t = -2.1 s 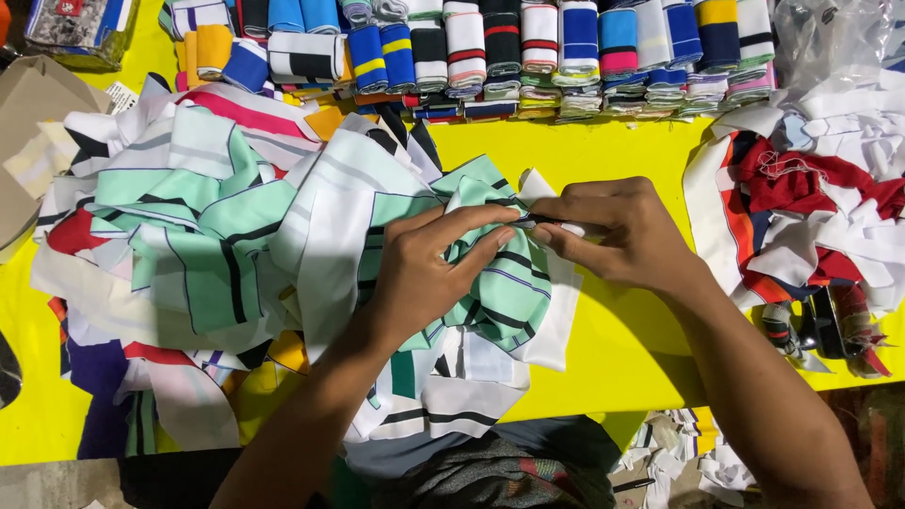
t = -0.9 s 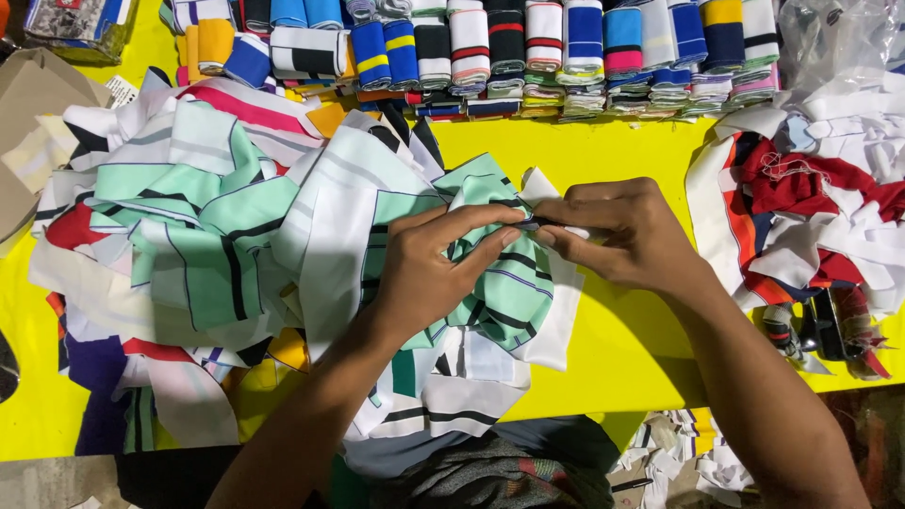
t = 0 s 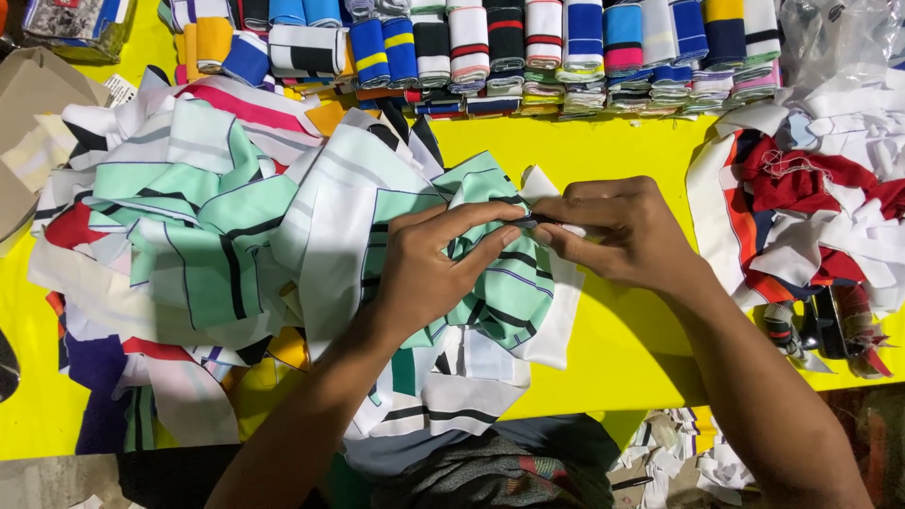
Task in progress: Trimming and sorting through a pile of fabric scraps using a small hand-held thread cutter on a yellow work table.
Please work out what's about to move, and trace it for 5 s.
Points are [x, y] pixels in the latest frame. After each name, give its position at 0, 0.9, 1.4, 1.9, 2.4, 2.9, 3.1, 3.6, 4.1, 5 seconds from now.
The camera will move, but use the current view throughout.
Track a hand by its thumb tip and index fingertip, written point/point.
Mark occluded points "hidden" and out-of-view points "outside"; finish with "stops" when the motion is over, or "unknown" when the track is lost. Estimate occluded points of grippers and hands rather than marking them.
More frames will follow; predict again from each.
small thread snips with white handle: [554, 226] [552, 227] [552, 229] [551, 229] [556, 227] [592, 207] [580, 212] [600, 200] [606, 188] [604, 200]
left hand: [515, 228]/[527, 210] [516, 230]/[529, 208] [521, 229]/[531, 210] [519, 236]/[532, 212] [521, 234]/[531, 210] [505, 244]/[510, 173] [495, 247]/[504, 196] [489, 222]/[492, 232] [476, 209]/[527, 200] [520, 245]/[532, 237]
right hand: [540, 230]/[515, 205] [538, 231]/[516, 206] [536, 235]/[513, 210] [537, 234]/[512, 209] [541, 232]/[519, 211] [563, 217]/[528, 164] [538, 241]/[535, 236] [565, 211]/[567, 197] [568, 204]/[559, 172] [567, 215]/[551, 204]

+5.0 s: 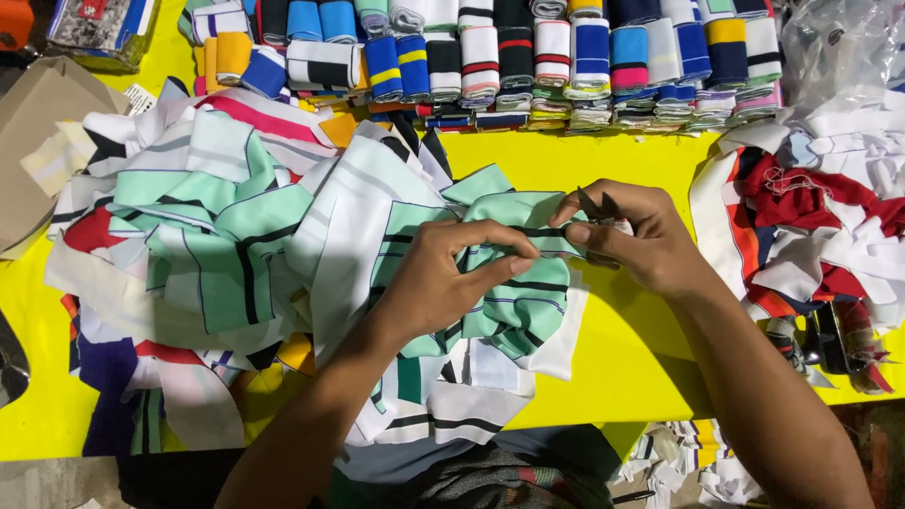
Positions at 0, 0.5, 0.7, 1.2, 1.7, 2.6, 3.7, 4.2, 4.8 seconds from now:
small thread snips with white handle: [608, 218] [612, 209] [579, 234] [569, 234] stops
left hand: [526, 260]/[537, 253] [517, 246]/[525, 232] [515, 242]/[517, 228] [518, 238]/[524, 219] [518, 241]/[533, 224] [523, 243]/[535, 223] [526, 244]/[536, 224] [526, 247]/[537, 225] [505, 236]/[517, 228]
right hand: [571, 231]/[555, 220] [576, 212]/[557, 189] [568, 246]/[539, 232] [560, 244]/[534, 225] [547, 248]/[523, 227] [548, 244]/[523, 221] [546, 246]/[522, 224] [548, 248]/[524, 224] [554, 245]/[528, 217]

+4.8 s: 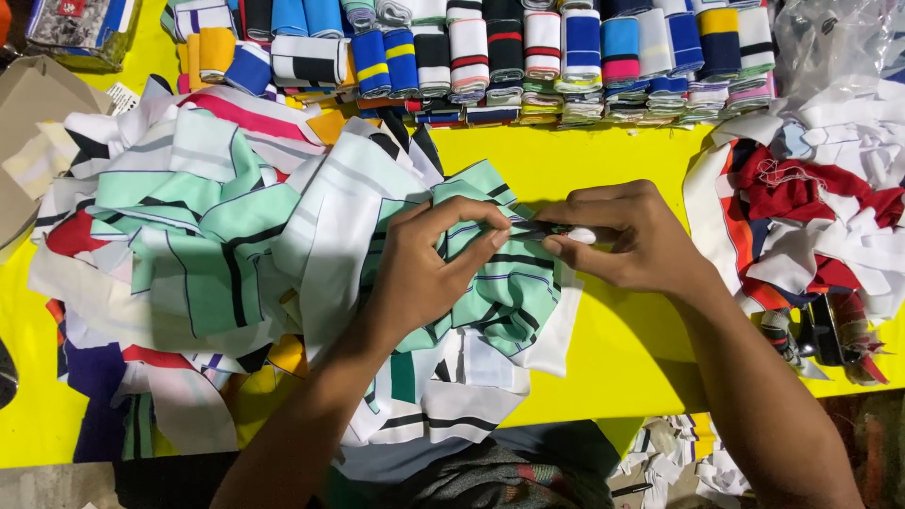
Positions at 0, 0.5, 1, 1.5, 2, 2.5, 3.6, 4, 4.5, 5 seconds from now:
small thread snips with white handle: [561, 232] [562, 232] [566, 229] [563, 232] [560, 233] [557, 233] [555, 234] [554, 236] [552, 236] [576, 220]
left hand: [499, 228]/[510, 221] [502, 230]/[511, 220] [502, 235]/[511, 219] [504, 242]/[518, 225] [505, 241]/[521, 227] [507, 239]/[523, 225] [511, 243]/[526, 226] [512, 245]/[526, 228] [514, 246]/[529, 226] [491, 225]/[513, 199]

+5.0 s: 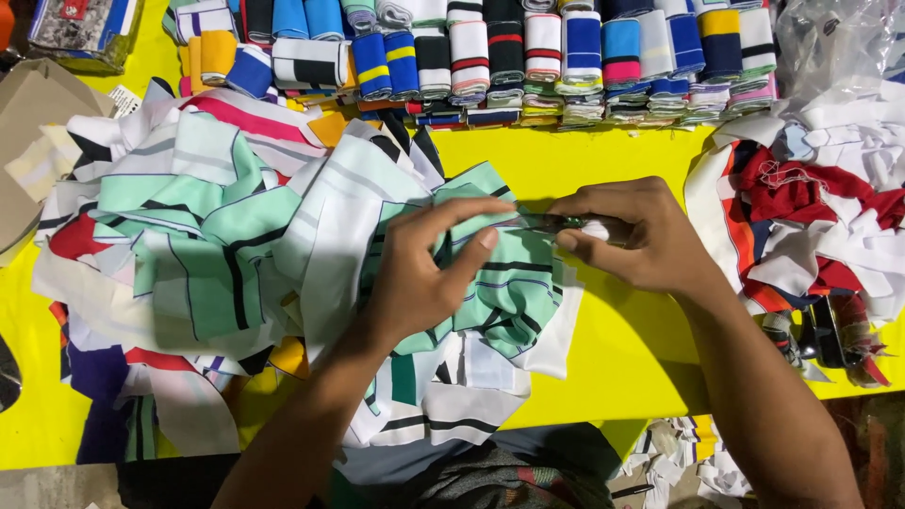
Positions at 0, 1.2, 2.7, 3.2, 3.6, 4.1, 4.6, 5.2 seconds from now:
small thread snips with white handle: [577, 225] [601, 207] [594, 201] [583, 224] [572, 238] [566, 235] stops
left hand: [492, 230]/[514, 204] [479, 238]/[461, 240] [521, 264]/[531, 246] [501, 239]/[512, 226] [501, 230]/[510, 216] [497, 236]/[503, 219] [499, 234]/[508, 217] [502, 242]/[516, 229]
right hand: [557, 233]/[536, 217] [569, 223]/[555, 213] [568, 204]/[555, 204] [562, 226]/[540, 219] [558, 252]/[537, 238] [563, 244]/[537, 230] [556, 242]/[539, 230] [550, 246]/[536, 233]

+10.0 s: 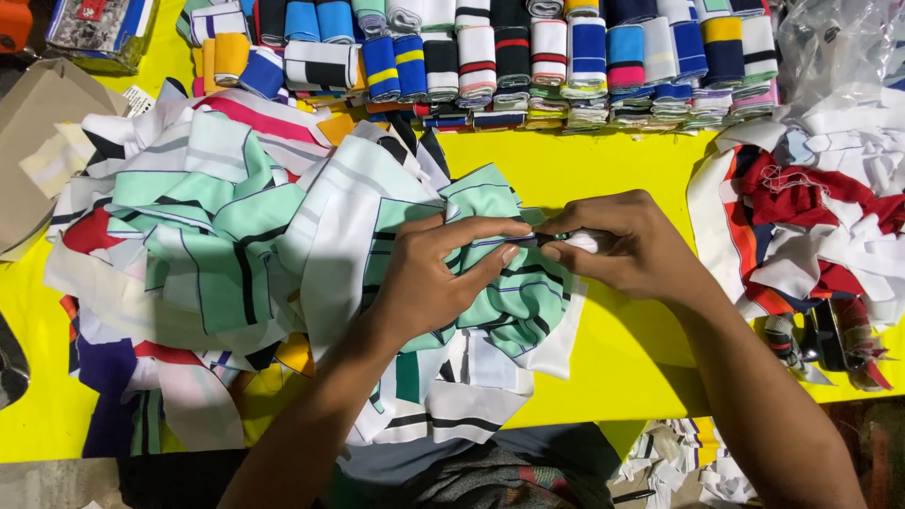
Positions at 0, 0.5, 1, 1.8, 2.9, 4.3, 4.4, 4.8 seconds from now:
left hand: [515, 247]/[532, 228] [508, 242]/[524, 234] [514, 243]/[530, 231] [517, 245]/[531, 225] [514, 241]/[533, 220] [500, 230]/[510, 221] stops

